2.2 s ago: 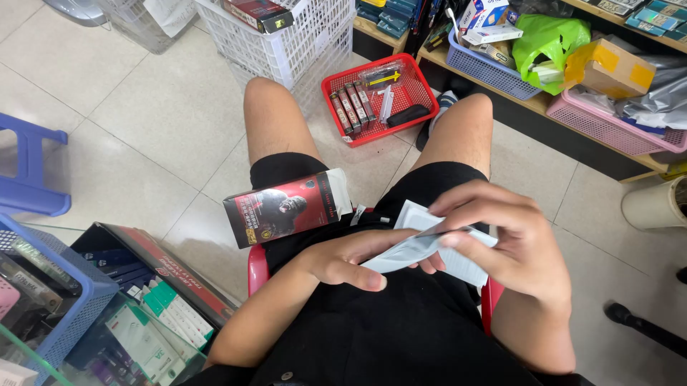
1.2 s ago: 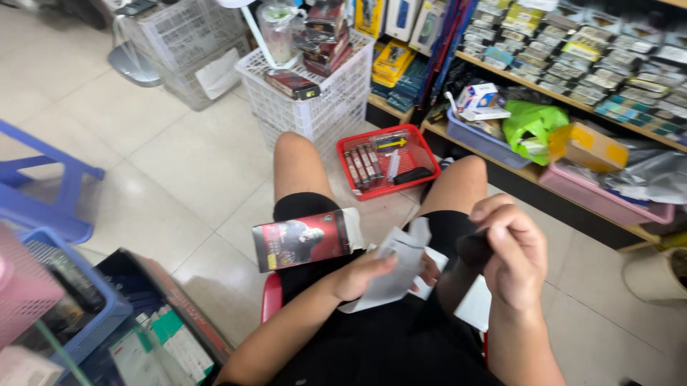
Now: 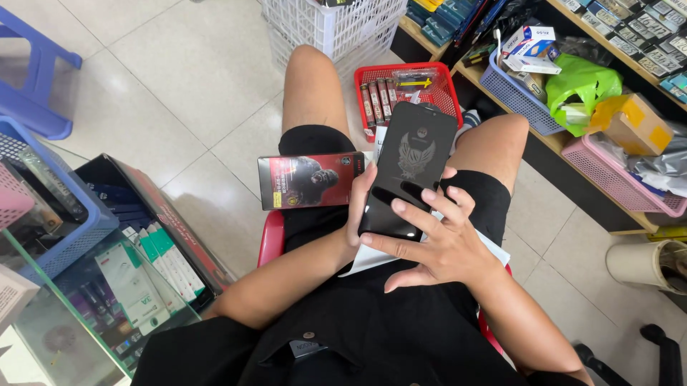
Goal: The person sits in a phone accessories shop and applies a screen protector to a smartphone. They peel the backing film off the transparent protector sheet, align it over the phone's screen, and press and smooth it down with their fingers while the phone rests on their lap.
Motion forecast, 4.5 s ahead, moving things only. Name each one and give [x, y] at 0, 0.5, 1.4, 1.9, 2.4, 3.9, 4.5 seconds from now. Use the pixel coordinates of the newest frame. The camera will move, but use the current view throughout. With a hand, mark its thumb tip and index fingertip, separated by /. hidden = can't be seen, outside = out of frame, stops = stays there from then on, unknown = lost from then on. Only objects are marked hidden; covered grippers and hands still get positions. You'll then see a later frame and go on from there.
black glass screen protector: [409, 172] [396, 168] [415, 169] [437, 200] [465, 216] [619, 244] [565, 233]
white paper sleeve: [370, 255] [367, 258] [378, 254] [365, 272] [426, 224] [438, 221] [451, 220]
left hand: [368, 158]/[437, 162] [358, 154]/[427, 152] [378, 162]/[438, 165] [399, 185]/[452, 221] [412, 199]/[475, 209] [439, 217]/[444, 205] [445, 221]/[445, 202]
right hand: [382, 292]/[371, 242] [380, 293]/[365, 239] [431, 267]/[388, 196] [496, 236]/[449, 153] [527, 199]/[540, 186] outside [676, 274]/[675, 255]

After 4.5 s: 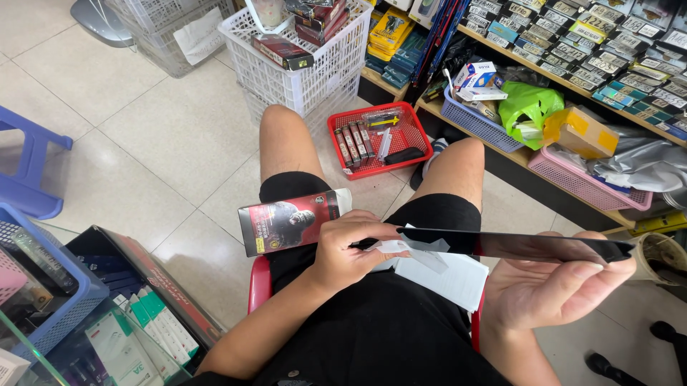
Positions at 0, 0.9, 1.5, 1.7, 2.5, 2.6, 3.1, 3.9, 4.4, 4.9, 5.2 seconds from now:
black glass screen protector: [510, 246] [506, 244] [441, 213] [415, 211] [381, 217] [381, 220] hidden hidden hidden hidden hidden
white paper sleeve: [406, 247] [399, 247] [396, 242] [384, 236] [375, 243] [374, 246] [410, 210] [419, 252] [470, 243] [453, 245] [422, 241]
red and black screen protector box: [293, 222] [293, 222] [293, 222] [293, 222] [293, 222] [293, 222] [293, 222] [291, 222] [333, 219] [348, 222] [355, 241]
left hand: [402, 248]/[398, 232] [402, 253]/[398, 231] [394, 245]/[387, 228] [382, 235]/[375, 219] [377, 233]/[373, 224] [376, 231]/[375, 222] [386, 233]/[382, 215] [339, 238]/[338, 200] [360, 249]/[376, 186] [375, 255]/[396, 200] [377, 274]/[395, 202]
right hand: [603, 270]/[603, 252] [589, 257]/[599, 258] [472, 218]/[508, 209] [440, 221]/[477, 198] [399, 239]/[404, 221] [397, 243]/[401, 226] [457, 196]/[467, 186] [429, 248]/[434, 238] [488, 259]/[524, 228] [465, 256]/[489, 244] [430, 260]/[456, 230]

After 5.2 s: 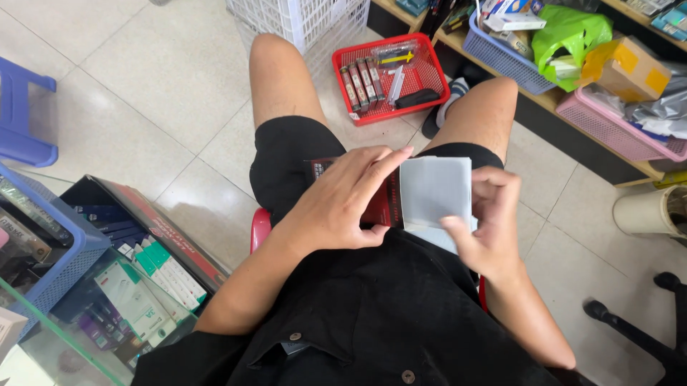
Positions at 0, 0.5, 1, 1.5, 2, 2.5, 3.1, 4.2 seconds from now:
white paper sleeve: [435, 191] [434, 213] hidden hidden hidden hidden hidden hidden
red and black screen protector box: [360, 193] [384, 218] [317, 205] [297, 211] stops
white paper sleeve: [435, 237] [435, 237] [465, 216] [433, 188] [382, 220] [382, 237] [309, 229] [354, 235]
left hand: [385, 228]/[407, 147] [382, 261]/[405, 155] [359, 233]/[374, 167] [423, 244]/[415, 144] [370, 251]/[377, 137] [380, 239]/[413, 209] [383, 242]/[409, 224] [391, 242]/[418, 234]
right hand: [443, 212]/[474, 179] [445, 204]/[451, 168] [445, 202]/[457, 189] [457, 173]/[441, 158] [446, 175]/[433, 172] [391, 199]/[408, 187] [409, 195]/[424, 191] [419, 211]/[433, 202]

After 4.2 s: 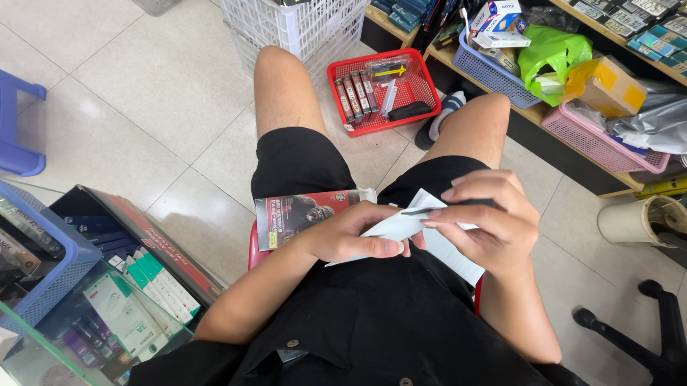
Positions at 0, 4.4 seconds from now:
white paper sleeve: [384, 233] [311, 161]
left hand: [394, 249]/[420, 241] [347, 184]/[371, 161]

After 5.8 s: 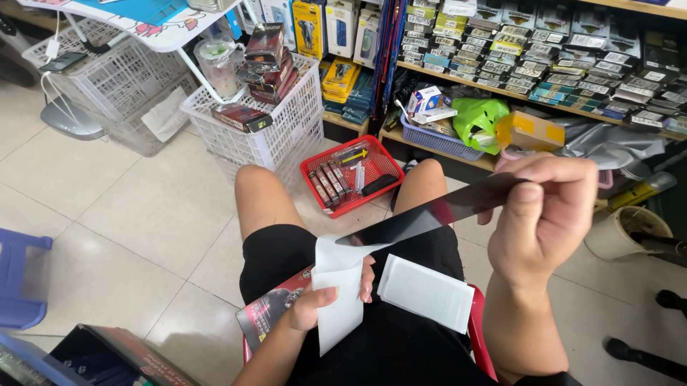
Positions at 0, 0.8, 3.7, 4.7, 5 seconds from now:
white paper sleeve: [339, 292] [336, 254] [320, 244] [302, 274] [300, 273]
black glass screen protector: [435, 214] [362, 286] [363, 276] [363, 304] [331, 327]
left hand: [331, 293]/[370, 260] [324, 293]/[382, 289] [319, 284]/[318, 257] [303, 298]/[300, 281] [295, 298]/[293, 278]
right hand: [527, 183]/[530, 177] [378, 239]/[383, 229] [375, 239]/[369, 230] [391, 263]/[393, 255] [335, 308]/[331, 296]

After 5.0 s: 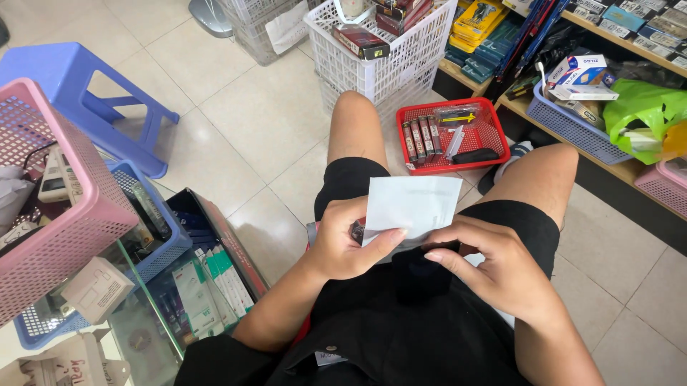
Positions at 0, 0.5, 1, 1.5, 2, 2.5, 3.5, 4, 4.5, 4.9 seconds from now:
white paper sleeve: [412, 209] [409, 232] [430, 255] [423, 249] [419, 241] [420, 234] [413, 236] [422, 239] [429, 231] [456, 220]
black glass screen protector: [421, 273] [452, 262] [581, 258] [580, 259] [556, 235] [526, 195] [433, 210] [428, 215] hidden hidden
left hand: [400, 231]/[403, 212] [406, 236]/[403, 230] [436, 259]/[441, 247] [430, 251]/[436, 240] [431, 246]/[423, 235] [424, 241]/[422, 228] [415, 235]/[410, 212] [416, 227]/[410, 218] [431, 237]/[431, 213] [422, 235]/[419, 222]
right hand: [432, 257]/[430, 244] [479, 248]/[480, 239] outside/[682, 262] outside [674, 262]/outside [598, 189]/[654, 173] [444, 222]/[456, 195] [444, 244]/[457, 218] [468, 230]/[478, 227] [517, 224]/[530, 204]

